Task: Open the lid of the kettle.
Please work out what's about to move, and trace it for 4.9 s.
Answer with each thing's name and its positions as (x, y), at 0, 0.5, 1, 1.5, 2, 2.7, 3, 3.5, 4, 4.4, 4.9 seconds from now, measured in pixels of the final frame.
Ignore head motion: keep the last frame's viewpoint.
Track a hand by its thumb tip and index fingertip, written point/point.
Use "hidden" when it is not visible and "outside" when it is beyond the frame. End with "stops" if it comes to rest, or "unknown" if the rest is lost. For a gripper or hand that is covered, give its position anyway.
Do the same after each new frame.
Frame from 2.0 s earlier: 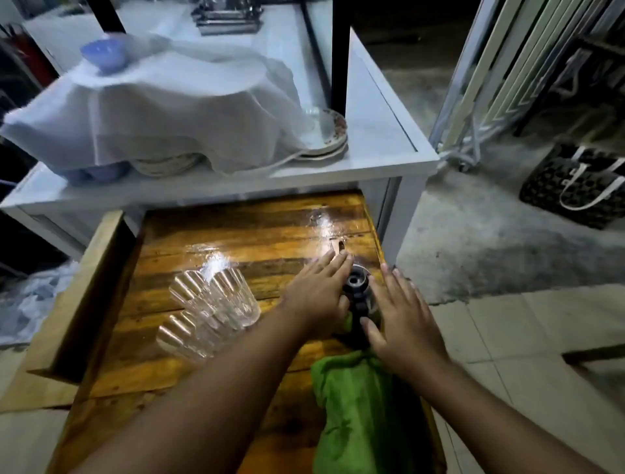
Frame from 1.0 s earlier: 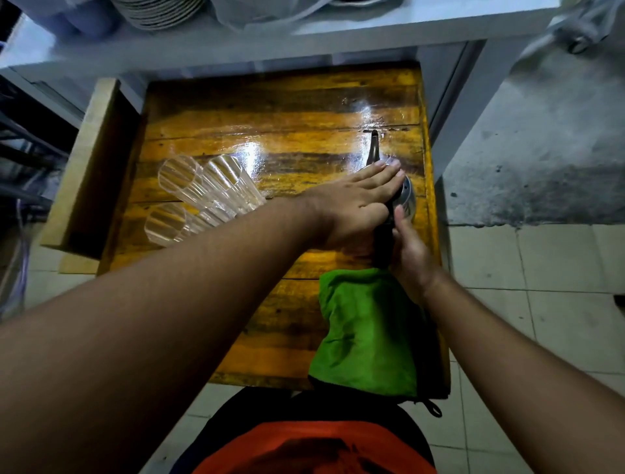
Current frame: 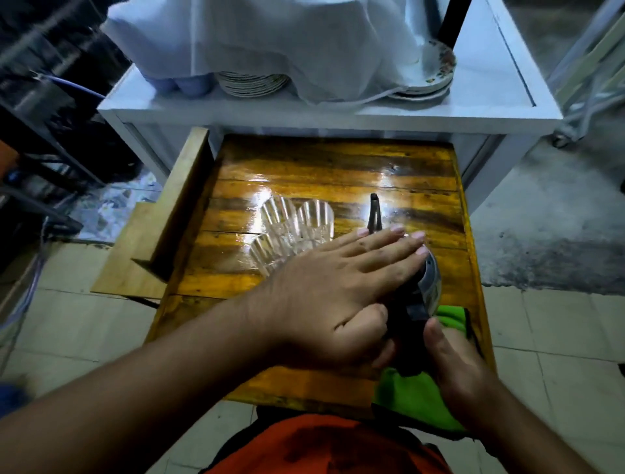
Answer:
steel kettle with black handle: (410, 298) (279, 327) (249, 334) (236, 343) (224, 351) (227, 354) (232, 354) (229, 355) (233, 355) (247, 351) (236, 331)
left hand: (387, 300)/(424, 240) (246, 339)/(289, 277) (231, 321)/(274, 274) (229, 312)/(272, 270) (228, 309)/(270, 268) (226, 312)/(268, 268) (225, 315)/(263, 270) (219, 316)/(260, 270) (223, 322)/(261, 273) (236, 342)/(267, 284) (228, 325)/(262, 259)
right hand: (438, 315)/(372, 358) (263, 357)/(254, 401) (237, 347)/(231, 386) (235, 341)/(223, 380) (228, 335)/(215, 377) (233, 342)/(220, 381) (238, 345)/(227, 384) (237, 346)/(224, 386) (232, 353)/(231, 388) (241, 352)/(241, 394) (232, 330)/(236, 382)

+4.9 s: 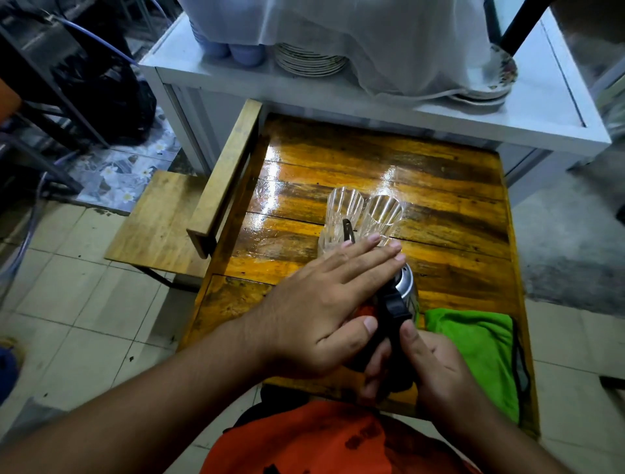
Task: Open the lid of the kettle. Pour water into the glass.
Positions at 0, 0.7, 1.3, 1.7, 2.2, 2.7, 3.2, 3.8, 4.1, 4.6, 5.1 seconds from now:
steel kettle with black handle: (387, 318) (372, 273) (379, 267) (385, 259) (393, 254) (417, 247) (444, 237) (469, 232) (472, 226) (465, 220) (494, 236)
left hand: (372, 310)/(397, 247) (369, 219)/(397, 189) (384, 162)/(404, 189) (383, 148)/(403, 184) (380, 149)/(403, 188) (392, 142)/(409, 168) (404, 142)/(419, 163) (431, 145)/(440, 160) (443, 139)/(447, 154) (459, 115)/(458, 146) (490, 134)/(478, 169)
right hand: (409, 317)/(367, 368) (400, 227)/(369, 298) (395, 206)/(372, 271) (399, 191)/(381, 254) (405, 181)/(387, 239) (419, 174)/(411, 228) (440, 165)/(440, 214) (480, 174)/(477, 219) (504, 183)/(502, 220) (512, 187)/(509, 218) (531, 185)/(524, 233)

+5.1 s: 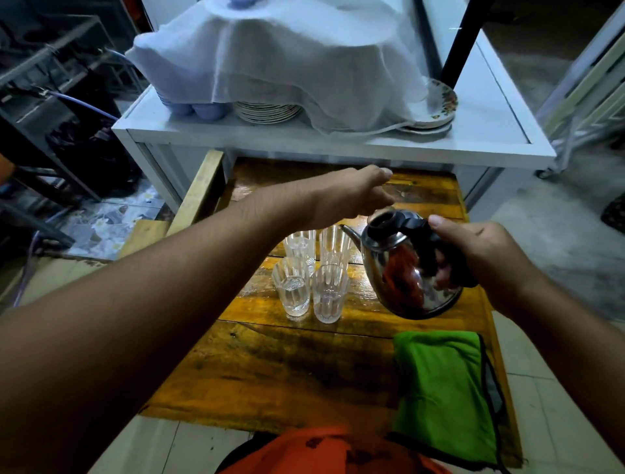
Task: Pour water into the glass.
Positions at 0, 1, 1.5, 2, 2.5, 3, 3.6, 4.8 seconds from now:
steel kettle with black handle: (408, 265) (415, 256) (409, 250) (405, 244) (412, 243) (407, 267) (404, 284) (410, 301)
left hand: (387, 173)/(393, 202) (368, 162)/(381, 205) (353, 157)/(370, 200) (346, 150)/(367, 195) (353, 148)/(371, 194) (372, 163)/(383, 206) (390, 175)/(398, 215) (341, 201)/(363, 243)
right hand: (431, 215)/(435, 260) (399, 197)/(413, 233) (383, 192)/(402, 224) (376, 183)/(402, 218) (381, 179)/(408, 214) (403, 204)/(417, 245) (434, 245)/(440, 293) (376, 237)/(406, 277)

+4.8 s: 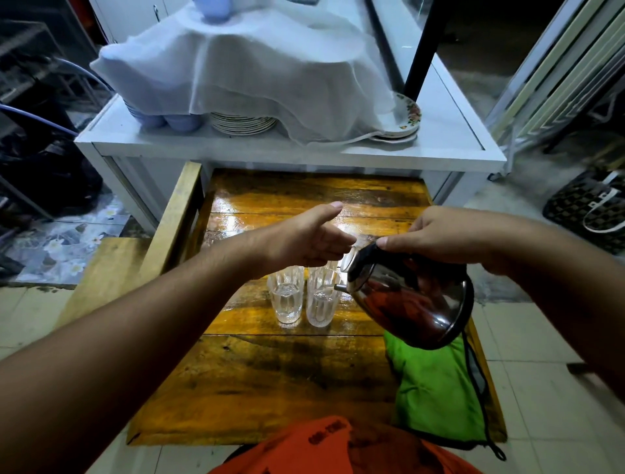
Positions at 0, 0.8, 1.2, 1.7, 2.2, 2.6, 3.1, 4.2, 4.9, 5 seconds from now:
steel kettle with black handle: (410, 293) (406, 282) (402, 277) (397, 273) (395, 266) (398, 258) (398, 262) (443, 294) (429, 268) (428, 266)
left hand: (340, 205)/(359, 244) (323, 201)/(346, 242) (315, 199)/(340, 239) (304, 203)/(329, 242) (296, 200)/(324, 240) (292, 193)/(322, 233) (295, 195)/(325, 234) (438, 195)/(431, 235) (461, 257)/(450, 229) (462, 268)/(451, 236)
right hand: (375, 237)/(403, 272) (357, 235)/(393, 260) (346, 233)/(385, 253) (328, 234)/(368, 252) (317, 230)/(359, 245) (315, 220)/(358, 235) (319, 220)/(362, 237) (471, 268)/(460, 280) (436, 288)/(428, 277) (433, 294)/(427, 281)

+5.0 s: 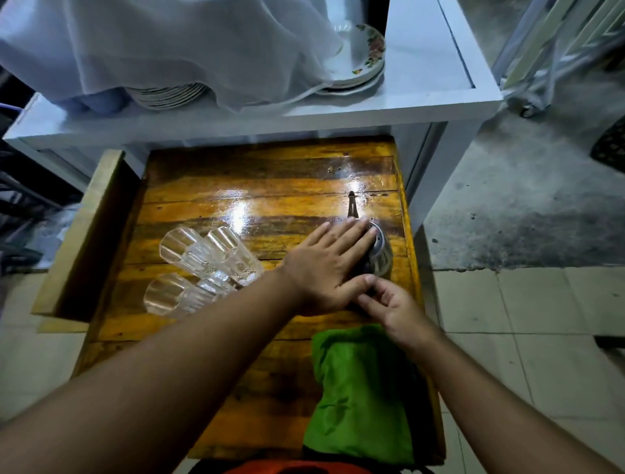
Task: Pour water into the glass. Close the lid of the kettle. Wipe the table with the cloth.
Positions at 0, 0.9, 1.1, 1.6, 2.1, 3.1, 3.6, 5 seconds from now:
green cloth: (361, 396) (362, 386) (351, 381) (324, 380) (318, 362) (301, 358) (281, 392) (235, 411)
left hand: (370, 275)/(373, 227) (274, 387)/(264, 345) (272, 390)/(263, 347) (265, 391)/(260, 349) (262, 390)/(258, 349) (252, 397)/(255, 356) (200, 388)/(188, 349) (185, 394)/(187, 349)
right hand: (356, 298)/(348, 283) (315, 407)/(334, 356) (307, 387)/(315, 345) (289, 407)/(289, 363) (283, 389)/(288, 345) (265, 364)/(273, 328) (241, 391)/(254, 353) (198, 424)/(209, 379)

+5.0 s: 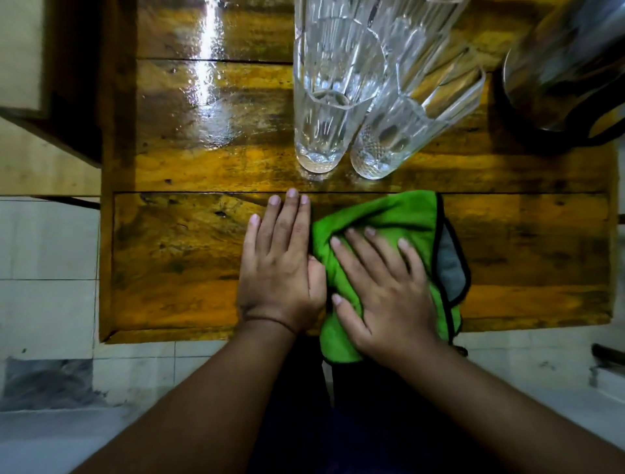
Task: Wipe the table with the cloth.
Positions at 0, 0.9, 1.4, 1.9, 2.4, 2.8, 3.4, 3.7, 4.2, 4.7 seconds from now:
green cloth: (391, 274) (302, 249) (273, 230) (275, 220) (292, 238) (328, 280) (348, 265) (354, 266) (363, 249) (369, 252)
left hand: (312, 257)/(299, 196) (203, 238)/(162, 188) (197, 238)/(163, 186) (199, 236)/(164, 187) (200, 234)/(167, 184) (206, 237)/(166, 185) (223, 240)/(165, 187) (230, 241)/(182, 189) (284, 252)/(254, 197) (284, 252)/(253, 197)
right hand: (337, 292)/(341, 237) (247, 275)/(248, 219) (220, 244)/(223, 191) (218, 230)/(225, 174) (229, 239)/(241, 187) (274, 294)/(285, 242) (293, 264)/(306, 213) (304, 278)/(316, 226) (313, 254)/(325, 202) (323, 256)/(336, 204)

